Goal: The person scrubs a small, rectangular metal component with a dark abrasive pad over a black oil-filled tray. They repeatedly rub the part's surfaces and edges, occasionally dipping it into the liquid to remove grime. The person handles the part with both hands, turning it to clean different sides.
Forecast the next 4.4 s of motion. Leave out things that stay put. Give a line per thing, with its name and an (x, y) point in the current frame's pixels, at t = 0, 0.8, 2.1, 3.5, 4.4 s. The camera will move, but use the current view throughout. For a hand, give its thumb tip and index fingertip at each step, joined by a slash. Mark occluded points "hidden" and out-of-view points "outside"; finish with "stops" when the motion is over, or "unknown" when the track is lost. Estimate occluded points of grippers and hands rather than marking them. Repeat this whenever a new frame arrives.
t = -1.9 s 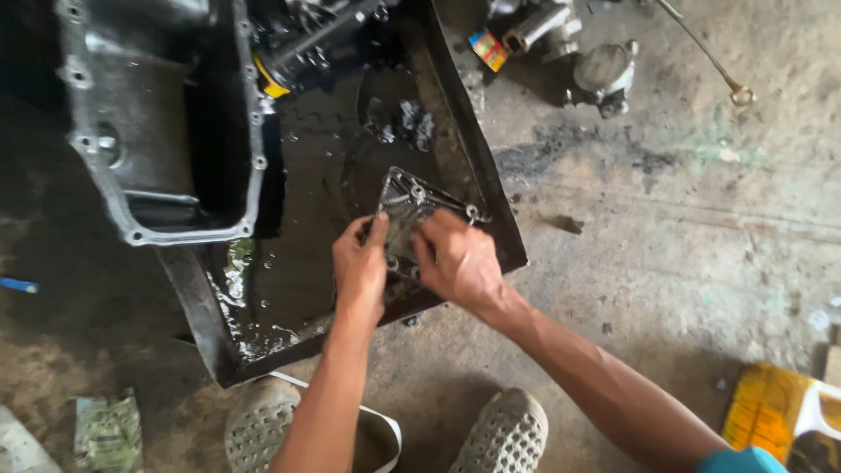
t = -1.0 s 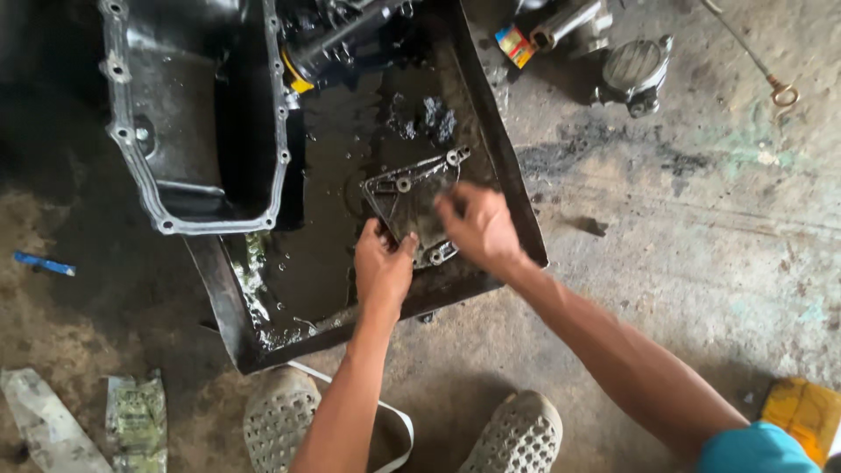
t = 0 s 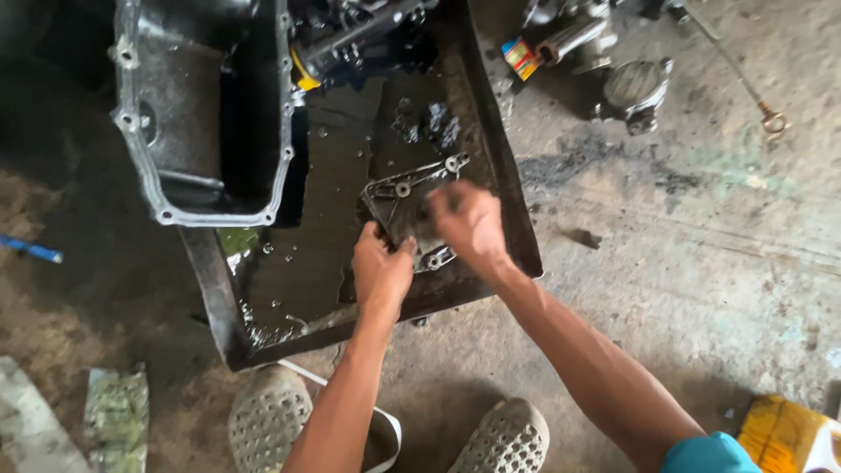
small rectangular metal cover plate: (414, 210) (414, 200) (428, 182) (434, 178) (442, 175)
dark abrasive pad: (445, 200) hidden hidden (467, 194) hidden
left hand: (411, 237)/(397, 226) (408, 216)/(375, 197) (422, 182)/(399, 152) (429, 186)/(410, 148) (432, 181)/(417, 128)
right hand: (440, 186)/(452, 183) (447, 159)/(457, 158) (458, 161)/(477, 164) (473, 186)/(470, 204) (480, 194)/(490, 198)

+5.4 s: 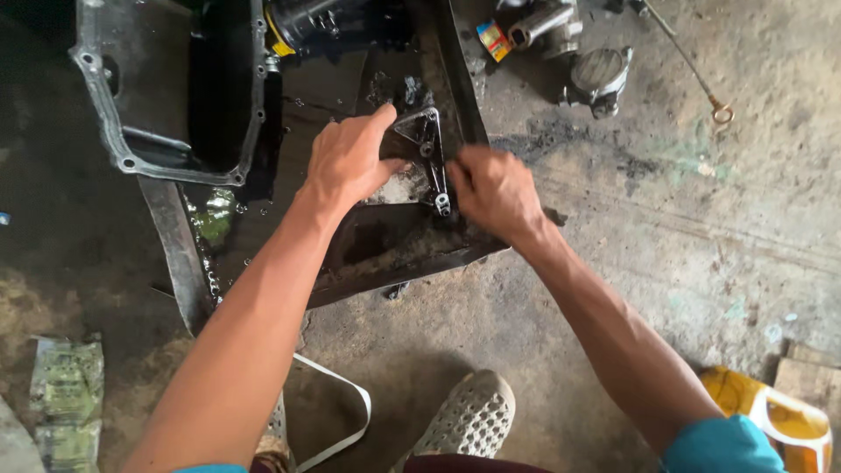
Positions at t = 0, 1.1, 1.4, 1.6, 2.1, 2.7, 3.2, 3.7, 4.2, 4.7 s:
small rectangular metal cover plate: (413, 160) (411, 175) (411, 169) (411, 164) (412, 169) (417, 167) (430, 167) (440, 163) (438, 160) (447, 166)
dark abrasive pad: hidden (460, 174) (463, 172) (453, 172) (461, 167) hidden hidden (481, 200) (479, 197) hidden
left hand: (405, 169)/(389, 122) (405, 180)/(384, 137) (404, 179)/(381, 138) (405, 176)/(382, 139) (406, 176)/(380, 140) (410, 173)/(388, 134) (414, 176)/(405, 137) (425, 176)/(412, 139) (417, 162)/(418, 135) (420, 164)/(420, 139)
right hand: (454, 169)/(465, 173) (452, 177)/(465, 185) (453, 169)/(465, 177) (450, 165)/(458, 175) (453, 168)/(465, 177) (455, 185)/(465, 185) (465, 189)/(477, 193) (469, 194)/(475, 206) (471, 182)/(479, 191) (472, 184)/(481, 199)

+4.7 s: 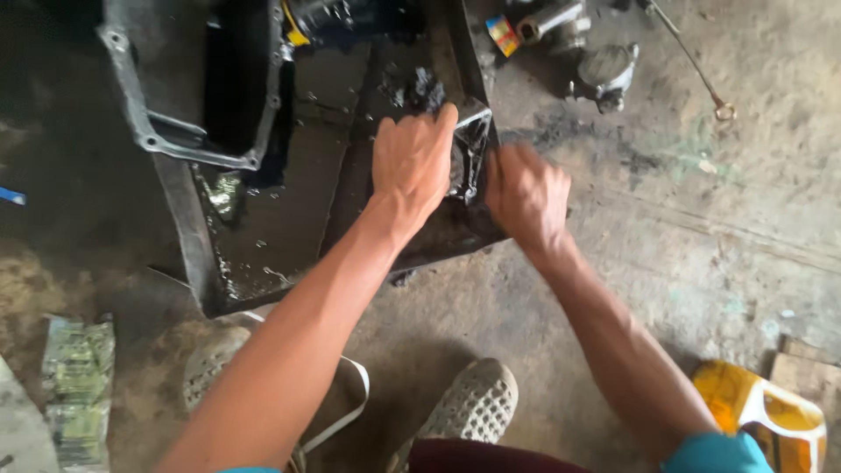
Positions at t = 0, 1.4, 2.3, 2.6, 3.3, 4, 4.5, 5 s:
dark abrasive pad: hidden (497, 144) (497, 122) hidden hidden (508, 138) (500, 124) (492, 117)
right hand: (489, 170)/(497, 184) (489, 164)/(500, 174) (495, 121)/(509, 129) (490, 135)/(497, 138) (496, 134)/(503, 145) (497, 130)/(505, 133) (492, 119)/(502, 121) (486, 116)/(498, 126)

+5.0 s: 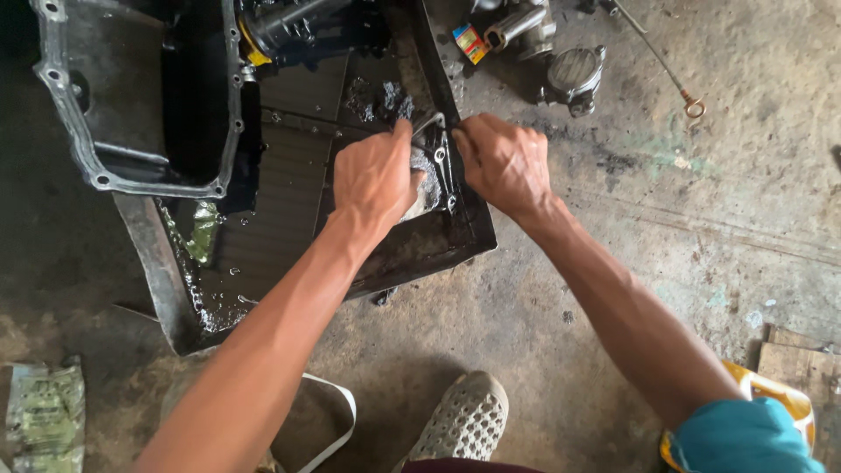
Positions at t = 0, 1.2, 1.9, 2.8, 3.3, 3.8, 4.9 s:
small rectangular metal cover plate: (430, 166) (432, 185) (440, 179) (441, 190) (442, 195) (441, 193) (413, 191)
dark abrasive pad: (461, 131) (454, 143) (463, 149) (471, 170) (475, 180) (473, 170) (435, 164)
left hand: (419, 173)/(400, 135) (427, 185)/(404, 161) (433, 190)/(413, 164) (434, 202)/(415, 179) (438, 204)/(415, 181) (437, 206)/(415, 182) (423, 219)/(376, 157)
right hand: (455, 131)/(468, 140) (445, 140)/(460, 145) (458, 153)/(471, 160) (461, 164)/(477, 172) (456, 177)/(462, 180) (454, 168)/(462, 171) (440, 166)/(437, 158)

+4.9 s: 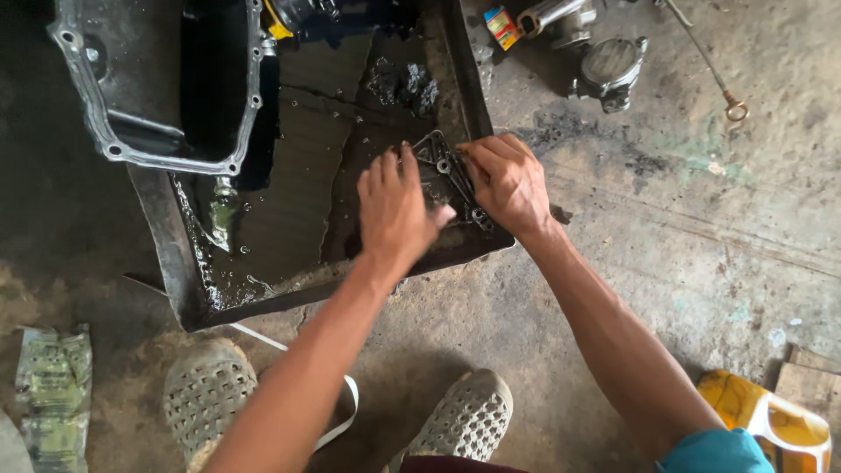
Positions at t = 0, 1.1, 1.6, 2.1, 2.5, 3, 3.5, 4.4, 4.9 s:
small rectangular metal cover plate: (439, 184) (393, 189) (392, 188) (393, 181) (390, 190) stops
dark abrasive pad: (464, 158) (451, 138) (445, 146) (444, 170) (431, 148) (429, 165) (429, 165) hidden hidden
left hand: (446, 214)/(402, 145) (426, 223)/(379, 132) (428, 220)/(380, 127) (428, 222)/(379, 130) (426, 226)/(379, 134) (426, 224)/(380, 128) (426, 225)/(380, 131) stops
right hand: (469, 160)/(466, 151) (439, 144)/(450, 136) (432, 146)/(453, 144) (435, 163)/(453, 161) (426, 153)/(426, 135) (429, 156)/(426, 149) (429, 156)/(427, 150) (425, 149)/(422, 140) (420, 155)/(418, 148)

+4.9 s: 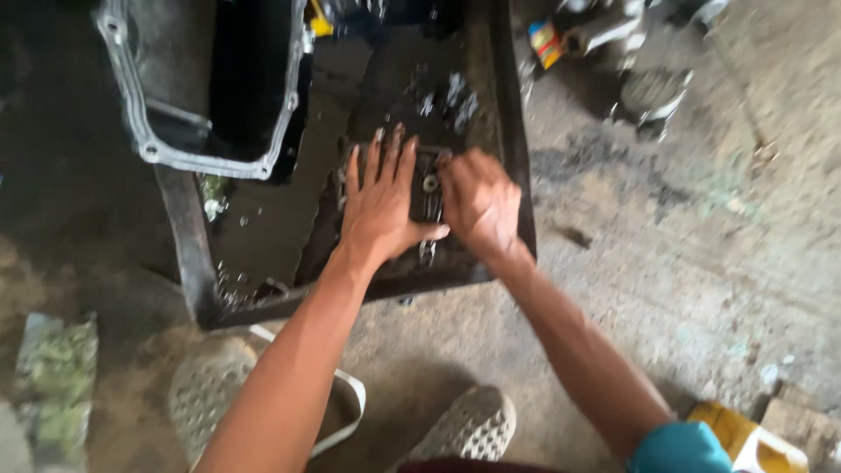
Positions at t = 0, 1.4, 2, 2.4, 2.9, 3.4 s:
right hand: (450, 168)/(449, 162) (449, 174)/(449, 172) (445, 172)/(446, 164) (468, 164)/(467, 151) (471, 168)/(466, 157) (465, 161)/(457, 152)

